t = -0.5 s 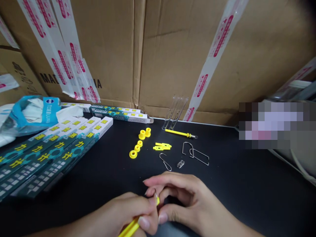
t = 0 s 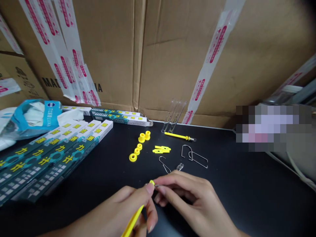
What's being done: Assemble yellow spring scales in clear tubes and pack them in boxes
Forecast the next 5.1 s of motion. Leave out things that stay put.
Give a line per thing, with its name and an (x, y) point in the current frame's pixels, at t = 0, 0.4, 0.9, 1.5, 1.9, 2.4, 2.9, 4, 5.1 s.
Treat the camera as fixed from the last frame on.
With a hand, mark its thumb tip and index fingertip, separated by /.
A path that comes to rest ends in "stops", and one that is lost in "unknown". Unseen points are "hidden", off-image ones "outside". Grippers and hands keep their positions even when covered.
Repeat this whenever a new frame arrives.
yellow plastic scale rod with metal tip: (132, 222) (149, 192) (149, 204) (150, 223) (152, 228) (147, 220) (140, 219) (134, 191) (145, 164)
metal wire hook: (156, 186) (153, 184) (151, 190) (152, 189) (153, 187) (154, 180) (171, 184) (159, 178) (168, 178)
left hand: (152, 176)/(146, 225) (159, 188)/(151, 221) unknown
right hand: (160, 191)/(149, 186) (166, 194)/(151, 188) (165, 193)/(162, 206) (165, 203)/(165, 216) (169, 199)/(174, 225) (164, 193)/(162, 205) (162, 201)/(170, 180) (165, 183)/(167, 176) (161, 177)/(155, 175)

